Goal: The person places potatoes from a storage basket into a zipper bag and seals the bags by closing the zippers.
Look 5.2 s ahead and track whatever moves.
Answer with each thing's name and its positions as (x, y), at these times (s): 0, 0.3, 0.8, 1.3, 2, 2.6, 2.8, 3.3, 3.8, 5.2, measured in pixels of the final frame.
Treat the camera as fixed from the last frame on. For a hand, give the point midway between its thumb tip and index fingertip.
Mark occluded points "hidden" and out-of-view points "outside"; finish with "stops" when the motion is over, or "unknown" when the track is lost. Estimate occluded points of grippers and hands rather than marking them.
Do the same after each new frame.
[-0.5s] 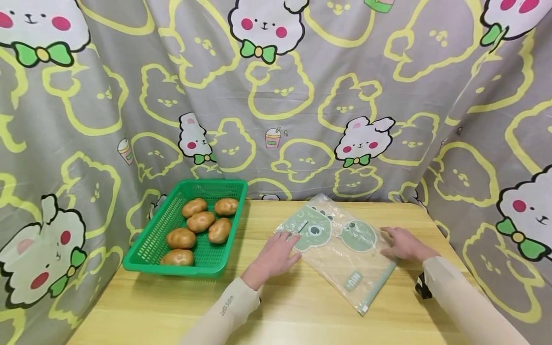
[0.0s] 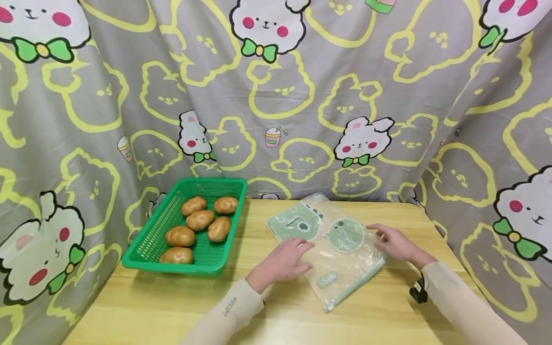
clear zipper bag with green print: (326, 248) (320, 241) (319, 229) (319, 219) (311, 213) (317, 217) (315, 217) (319, 223) (328, 230) (324, 228)
left hand: (314, 257) (327, 275) (319, 269) (298, 245) (288, 225) (282, 219) (286, 220) (288, 222) (291, 221) (288, 216)
right hand: (372, 237) (364, 234) (359, 222) (356, 222) (337, 236) (327, 244) (322, 244) (314, 255) (306, 255) (313, 235)

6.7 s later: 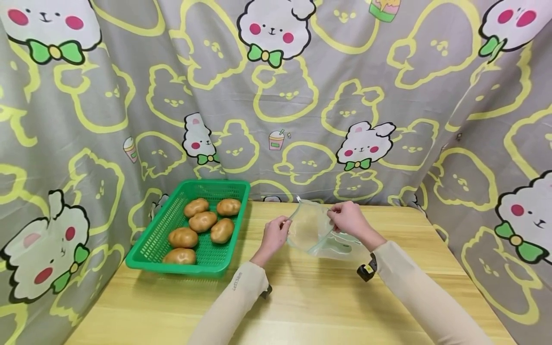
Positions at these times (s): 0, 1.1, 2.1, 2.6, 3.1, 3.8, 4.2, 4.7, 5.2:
clear zipper bag with green print: (326, 233) (332, 224) (333, 236) (333, 234) stops
left hand: (292, 223) (287, 223) (251, 193) (232, 208) (228, 219) (228, 221) (226, 222) (226, 226) (226, 227)
right hand: (328, 218) (342, 206) (330, 212) (332, 211) stops

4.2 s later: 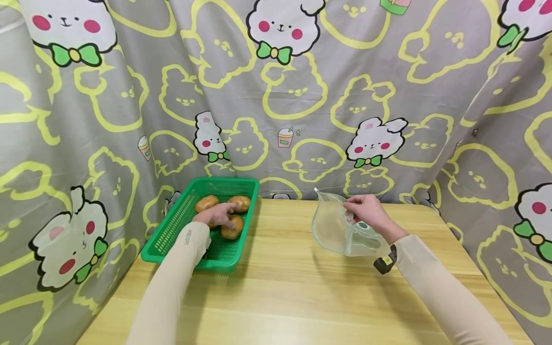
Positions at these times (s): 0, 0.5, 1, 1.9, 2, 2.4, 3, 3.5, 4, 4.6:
brown potato: (231, 227) (232, 227) (231, 228) (236, 197) (238, 196) (264, 198) (308, 212) (323, 223) (326, 227) (334, 230)
left hand: (236, 218) (236, 222) (236, 223) (238, 193) (242, 191) (269, 193) (310, 208) (325, 220) stops

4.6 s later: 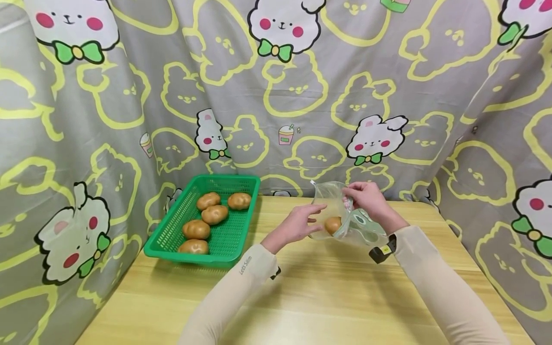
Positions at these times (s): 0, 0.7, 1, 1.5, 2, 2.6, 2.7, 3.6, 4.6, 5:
brown potato: (240, 201) (240, 201) (240, 201) (240, 201) (240, 201) (241, 201) (240, 201) (238, 203) (281, 197) (304, 210)
left hand: (326, 218) (270, 185) (252, 187) (244, 193) (242, 195) (241, 201) (240, 201) (238, 206) (282, 199) (307, 209)

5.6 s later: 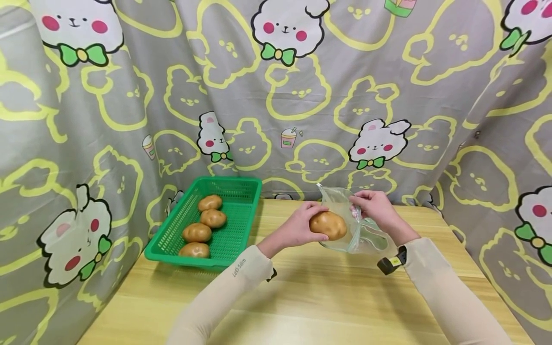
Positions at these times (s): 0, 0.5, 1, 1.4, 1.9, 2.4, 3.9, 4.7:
brown potato: (328, 225) (330, 229) (340, 230) (353, 232) hidden hidden hidden hidden
brown potato: (195, 251) (195, 251) (195, 251) (195, 251) (195, 251) (195, 251) (203, 251) (226, 233)
left hand: (330, 225) (333, 226) (335, 223) (310, 219) (252, 227) (212, 240) (208, 249) (231, 228)

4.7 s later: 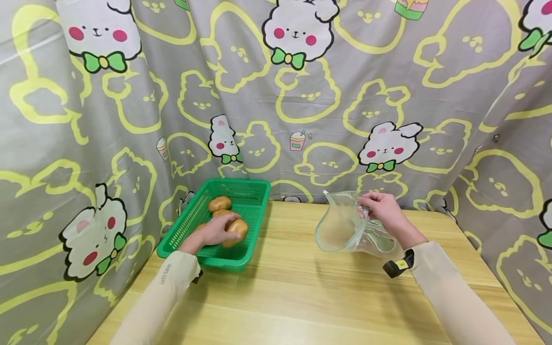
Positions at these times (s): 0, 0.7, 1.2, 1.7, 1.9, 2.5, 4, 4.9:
brown potato: (235, 232) (269, 212) (301, 216) (332, 221) (339, 226) (361, 235) hidden hidden
left hand: (240, 228) (274, 210) (304, 213) (335, 221) (341, 224) (340, 222) (220, 228) (213, 229)

